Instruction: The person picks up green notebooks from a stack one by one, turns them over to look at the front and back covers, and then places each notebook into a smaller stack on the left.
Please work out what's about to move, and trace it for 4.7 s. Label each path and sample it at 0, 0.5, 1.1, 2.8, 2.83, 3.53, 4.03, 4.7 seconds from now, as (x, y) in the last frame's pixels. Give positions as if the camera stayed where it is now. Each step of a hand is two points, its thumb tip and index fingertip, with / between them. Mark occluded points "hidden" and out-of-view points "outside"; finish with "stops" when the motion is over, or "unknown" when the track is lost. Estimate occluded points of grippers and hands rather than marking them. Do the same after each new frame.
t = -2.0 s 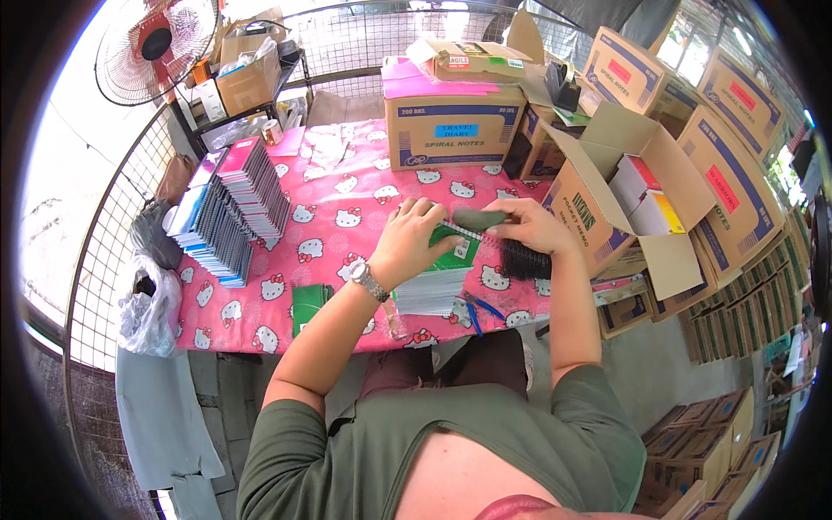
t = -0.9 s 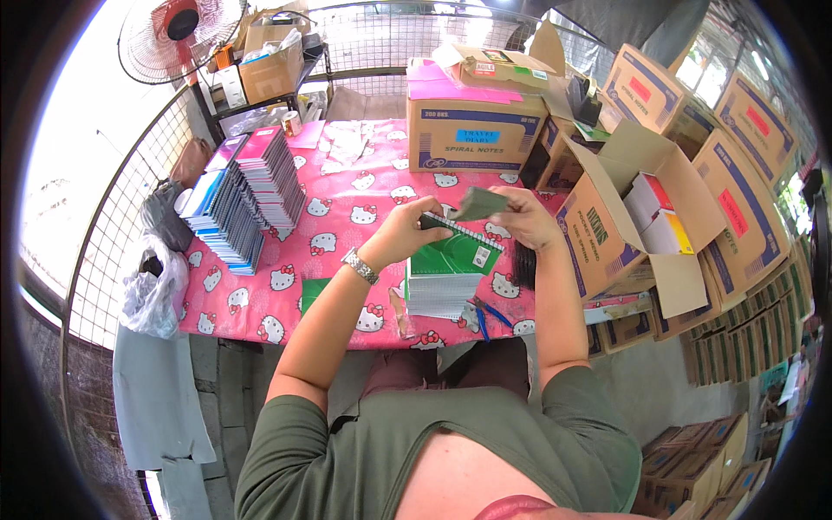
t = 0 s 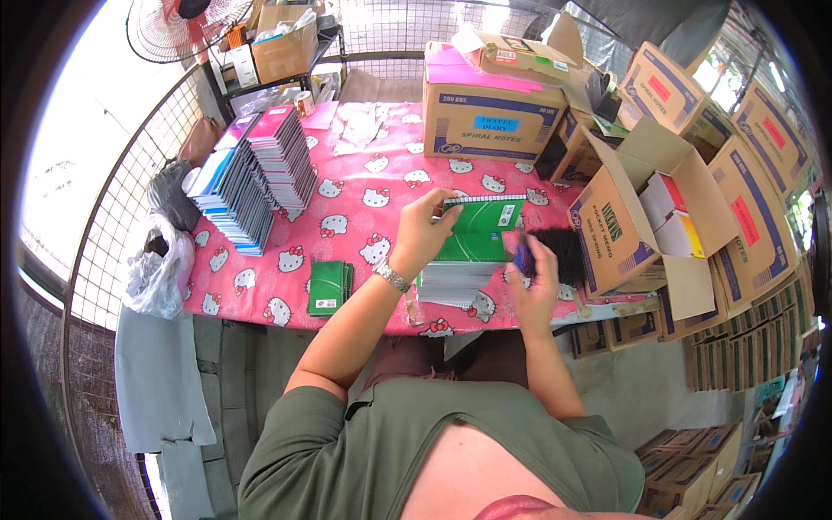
green spiral notebook: (481, 217) (479, 208) (329, 284) stops
green spiral notebook: (473, 248) (473, 248) (473, 248) (485, 237) (486, 237) (476, 228) (471, 225) (487, 237)
gray-green rubber pad: hidden hidden hidden (511, 253) (511, 253) (511, 253) (517, 240) (526, 221)
blue-handled pliers: (524, 256) (475, 244) (496, 297) (502, 300) stops
black spiral coil: hidden hidden hidden (519, 219) (519, 220) (521, 227) (525, 240) (507, 231)
left hand: (461, 207)/(456, 201) (448, 216)/(453, 203) (306, 295)/(300, 293) (491, 225)/(481, 216) (492, 225)/(481, 217) (504, 234)/(503, 216) (498, 238)/(495, 229) (493, 237)/(484, 214)
right hand: (509, 268)/(528, 243) (472, 261)/(476, 235) (498, 296)/(506, 283) (515, 230)/(518, 217) (516, 229)/(518, 216) (520, 235)/(521, 209) (488, 237)/(504, 241) (549, 228)/(522, 205)

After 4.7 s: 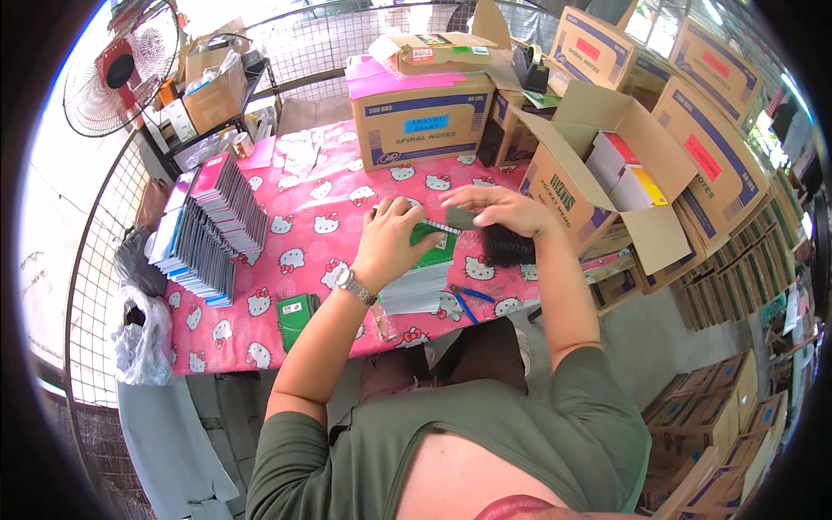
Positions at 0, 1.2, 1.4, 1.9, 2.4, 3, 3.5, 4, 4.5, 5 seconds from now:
green spiral notebook: (422, 243) (419, 239) (421, 228) (409, 211) (415, 213) (291, 317) stops
green spiral notebook: hidden hidden (399, 256) (399, 256) (399, 256) (399, 256) (399, 256) (416, 245) (411, 243) (398, 237)
gray-green rubber pad: (462, 216) (421, 208) hidden hidden hidden hidden (464, 262) (464, 262) hidden hidden
blue-handled pliers: (465, 298) (465, 298) (465, 298) (479, 278) (392, 242) (471, 277) (463, 301) stops
black spiral coil: (449, 230) (423, 218) (421, 208) (407, 190) (414, 196) (315, 318) stops
black spiral coil: hidden hidden hidden hidden hidden hidden hidden (503, 188) (459, 218) (454, 222)
left hand: (436, 239)/(421, 219) (410, 230)/(398, 212) (404, 217)/(393, 206) (394, 210)/(385, 206) (392, 220)/(388, 209) (294, 267)/(289, 265) (388, 258)/(386, 238) (412, 231)/(413, 220) (427, 221)/(415, 216) (436, 230)/(433, 214)
right hand: (485, 218)/(453, 201) (437, 205)/(425, 201) (445, 252)/(447, 240) (479, 285)/(491, 265) (412, 252)/(415, 221) (467, 286)/(473, 266) (505, 233)/(510, 230) (502, 199)/(497, 190) (449, 223)/(443, 213) (453, 223)/(448, 195)

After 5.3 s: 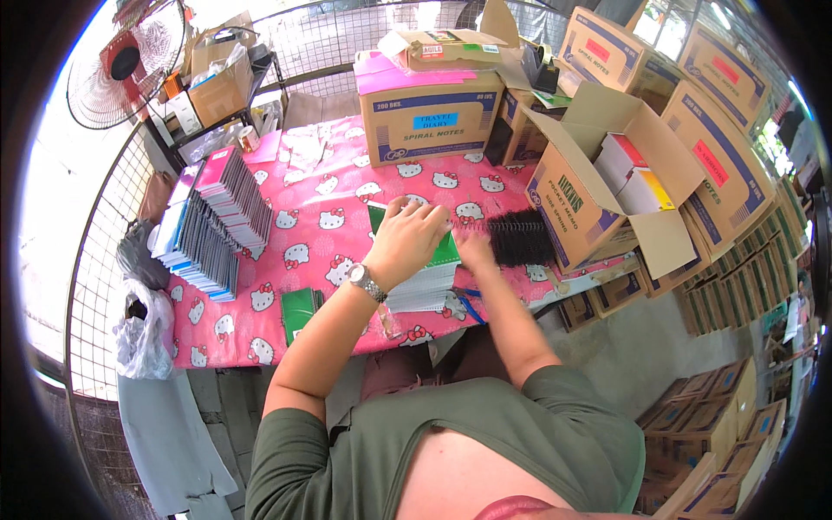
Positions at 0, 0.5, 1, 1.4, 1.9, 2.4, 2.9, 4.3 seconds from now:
green spiral notebook: (416, 234) (416, 247) (417, 240) (418, 238) (419, 237) (427, 232) (416, 227) (297, 323)
gray-green rubber pad: hidden (462, 208) (440, 214) (425, 209) (432, 195) (420, 200) hidden hidden
black spiral coil: (478, 225) (448, 226) (429, 216) (435, 213) (436, 215) (438, 210) (438, 199) (315, 322)
left hand: (440, 227)/(434, 215) (428, 234)/(414, 213) (407, 228)/(398, 211) (407, 222)/(401, 209) (409, 224)/(403, 207) (409, 220)/(402, 209) (398, 212)/(385, 207) (288, 342)/(277, 338)
right hand: (450, 230)/(467, 232) (456, 200)/(432, 200) (459, 211)/(435, 203) (446, 205)/(425, 200) (437, 196)/(416, 196) (423, 192)/(413, 196) (462, 290)/(471, 267) (465, 268)/(472, 256)

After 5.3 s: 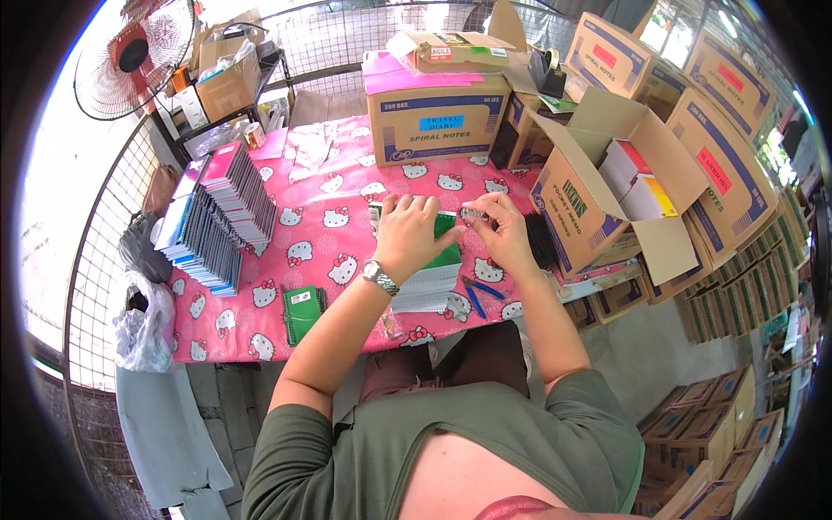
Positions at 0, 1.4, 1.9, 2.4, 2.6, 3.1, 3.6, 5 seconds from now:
green spiral notebook: (426, 234) (425, 237) (412, 246) (427, 216) (432, 225) (443, 223) (442, 223) (423, 221)
loose green cover sheet: hidden (439, 232) (458, 212) (171, 252) (134, 294) (142, 319) (150, 310) (132, 317)
black spiral coil: (478, 216) hidden hidden (485, 240) (494, 244) hidden hidden (481, 243)
left hand: (449, 226)/(433, 212) (430, 235)/(439, 205) (434, 205)/(426, 201) (173, 269)/(177, 265) (134, 313)/(135, 312) (132, 331)/(132, 327) (140, 326)/(133, 319) (136, 314)/(131, 317)
right hand: (470, 221)/(468, 206) (469, 228)/(468, 220) (475, 255)/(465, 252) (469, 241)/(465, 234) (473, 243)/(469, 236) (484, 247)/(480, 240) (484, 246)/(481, 240) (472, 246)/(467, 238)

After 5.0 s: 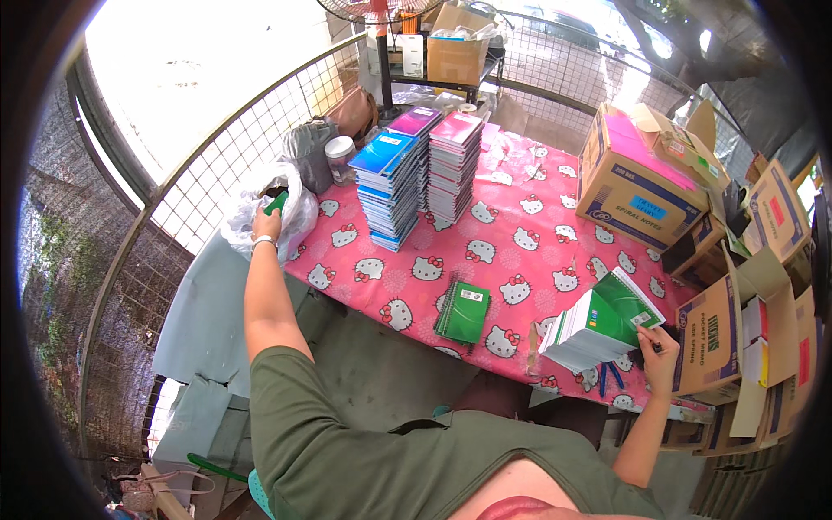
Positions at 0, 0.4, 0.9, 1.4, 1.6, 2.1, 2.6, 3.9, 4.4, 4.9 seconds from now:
green spiral notebook: (628, 300) (628, 318) (624, 310) (618, 315) (616, 310) (617, 311) (617, 314) stops
gray-green rubber pad: hidden hidden hidden (649, 348) (649, 348) (649, 348) (649, 348) (630, 307) (665, 323) (637, 305)
black spiral coil: (651, 342) (644, 350) (651, 337) (657, 322) (655, 319) (646, 316) (649, 322) (626, 338) (633, 337) (624, 318)
left hand: (280, 203)/(270, 201) (600, 315)/(626, 295) (633, 314)/(637, 305) (630, 316)/(631, 307) (629, 313)/(629, 302) (632, 314)/(628, 304) (631, 319)/(626, 308) (627, 324)/(627, 313) (620, 327)/(621, 311) (610, 313)/(608, 294)
right hand: (643, 340)/(643, 331) (632, 343)/(633, 330) (635, 336)/(652, 316) (652, 323)/(655, 310) (653, 318)/(654, 308) (652, 319)/(649, 308) (651, 320)/(650, 309) (622, 309)/(621, 302) (671, 326)/(645, 308) (640, 317)/(625, 297)

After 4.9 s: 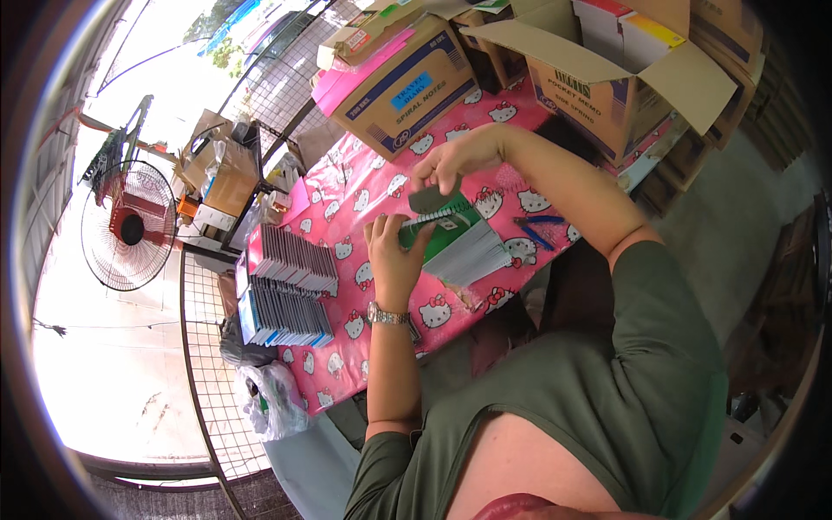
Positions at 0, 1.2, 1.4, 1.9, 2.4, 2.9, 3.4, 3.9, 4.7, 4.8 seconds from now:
green spiral notebook: (435, 227) (432, 226) (431, 228) (429, 211) (430, 202) (400, 200) (394, 333) stops
gray-green rubber pad: (433, 196) (392, 195) (412, 202) (500, 191) (500, 191) (500, 191) (500, 191) (500, 191) hidden hidden
blue-handled pliers: (534, 227) (534, 227) (534, 227) (484, 238) (421, 253) (426, 268) (519, 245) (531, 240) stops
black spiral coil: (445, 212) (431, 202) (420, 212) (418, 199) (421, 192) (402, 193) hidden hidden hidden hidden
left hand: (428, 227)/(407, 222) (402, 225)/(391, 223) (404, 228)/(393, 224) (399, 224)/(393, 217) (402, 229)/(400, 219) (380, 249)/(372, 231) (370, 295)/(368, 287) (435, 203)/(433, 195) (432, 208)/(438, 210) (421, 207)/(429, 207)
right hand: (447, 199)/(429, 197) (406, 176)/(395, 189) (418, 187)/(422, 186) (526, 243)/(524, 210) (441, 264)/(424, 225) (435, 267)/(418, 248) (525, 246)/(519, 230) (511, 176)/(511, 156) (486, 231)/(453, 188) (486, 231)/(457, 180)

